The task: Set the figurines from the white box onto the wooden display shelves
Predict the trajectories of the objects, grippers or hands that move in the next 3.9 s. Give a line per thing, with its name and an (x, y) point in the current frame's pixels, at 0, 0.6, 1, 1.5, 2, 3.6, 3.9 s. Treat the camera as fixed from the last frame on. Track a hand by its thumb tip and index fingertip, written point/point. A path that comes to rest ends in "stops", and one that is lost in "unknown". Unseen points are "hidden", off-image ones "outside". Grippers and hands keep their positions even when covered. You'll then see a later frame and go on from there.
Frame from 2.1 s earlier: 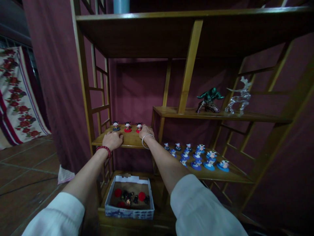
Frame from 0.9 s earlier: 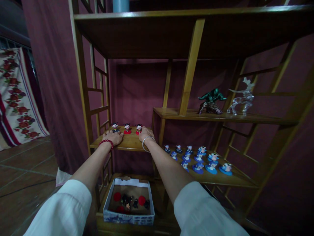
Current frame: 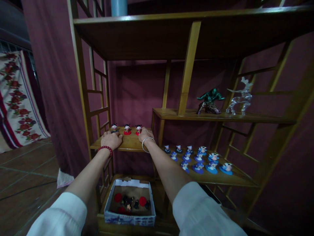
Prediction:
left hand: (122, 135)/(119, 135) (135, 136)/(131, 132) (135, 135)/(132, 132) (134, 135)/(131, 135) (135, 135)/(132, 135) (128, 155)/(130, 147) (131, 169)/(131, 157)
right hand: (140, 134)/(142, 132) (139, 134)/(141, 132) (139, 134)/(141, 132) (139, 134)/(141, 132) (139, 134)/(141, 131) (132, 147)/(127, 141) (133, 164)/(125, 157)

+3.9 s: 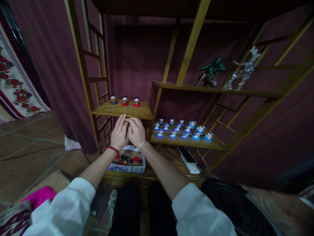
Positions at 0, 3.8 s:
left hand: (129, 130)/(130, 121) (120, 156)/(121, 157)
right hand: (131, 126)/(125, 121) (124, 157)/(123, 154)

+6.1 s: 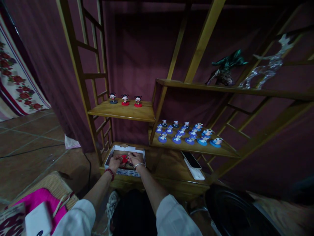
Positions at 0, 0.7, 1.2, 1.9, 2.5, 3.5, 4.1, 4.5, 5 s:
black-haired doll figurine: (129, 158) (132, 157) (132, 155) (132, 153) (132, 153) (132, 152) (130, 151) (130, 149) (130, 148)
right hand: (129, 153)/(128, 154) (131, 151)/(130, 153) (131, 150)/(131, 152) (129, 154)/(129, 150) (129, 155)/(129, 151) (129, 154)/(130, 151) (128, 154)/(128, 150) stops

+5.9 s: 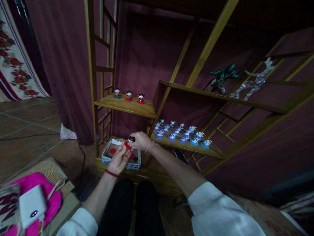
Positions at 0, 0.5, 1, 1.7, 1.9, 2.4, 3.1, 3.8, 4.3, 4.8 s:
black-haired doll figurine: (131, 140) (131, 141) (132, 141) (132, 142) (132, 142) (129, 140) (128, 137) (128, 135) (128, 134) (126, 128)
round red figurine base: (128, 146) (128, 146) (128, 146) (128, 147) (128, 147) (125, 144) (126, 143) (127, 140) (127, 138) (125, 133)
left hand: (126, 146)/(126, 144) (127, 147)/(126, 144) (127, 146)/(126, 144) (126, 148)/(127, 146) (126, 148)/(127, 147) (124, 145)/(124, 143) (123, 145)/(123, 142) (125, 142)/(125, 137) (125, 139)/(124, 134) (123, 133)/(121, 129)
right hand: (129, 143)/(130, 141) (129, 143)/(132, 143) (129, 143)/(133, 144) (130, 145)/(130, 143) (130, 146)/(130, 143) (128, 145)/(127, 140) (128, 143)/(127, 137) (125, 144)/(126, 139) (125, 142)/(125, 136) (122, 138)/(125, 131)

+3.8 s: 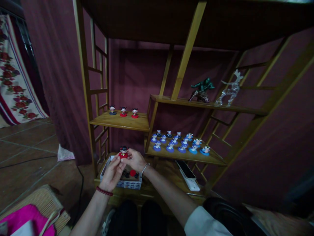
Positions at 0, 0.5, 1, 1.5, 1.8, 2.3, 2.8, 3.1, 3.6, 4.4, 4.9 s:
black-haired doll figurine: (124, 151) (123, 150) (120, 145) (122, 133) (126, 125) (133, 119) (134, 117) (134, 116) (131, 115) stops
round red figurine base: (123, 156) (123, 155) (120, 150) (122, 138) (125, 130) (132, 124) (133, 121) (134, 120) (130, 119) stops
left hand: (121, 159)/(121, 153) (121, 155)/(119, 151) (117, 150)/(116, 146) (119, 139)/(117, 135) (123, 131)/(121, 127) (127, 125)/(129, 120) (125, 123)/(128, 122) (119, 120)/(121, 120) (111, 116)/(112, 115) (117, 114)/(113, 113) (116, 113)/(111, 114)
right hand: (121, 160)/(122, 155) (121, 159)/(121, 152) (117, 155)/(120, 148) (118, 144)/(121, 136) (121, 134)/(125, 127) (129, 126)/(132, 120) unknown

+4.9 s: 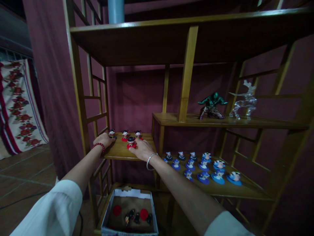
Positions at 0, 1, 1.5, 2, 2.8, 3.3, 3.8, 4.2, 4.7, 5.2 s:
left hand: (116, 138)/(111, 140) (115, 139)/(109, 140) (120, 141)/(121, 140) (127, 142)/(128, 142) (127, 142)/(126, 143) (127, 142)/(126, 142) (126, 142)/(126, 141) (126, 142)/(127, 142) (127, 142)/(127, 143) (125, 140)/(129, 139)

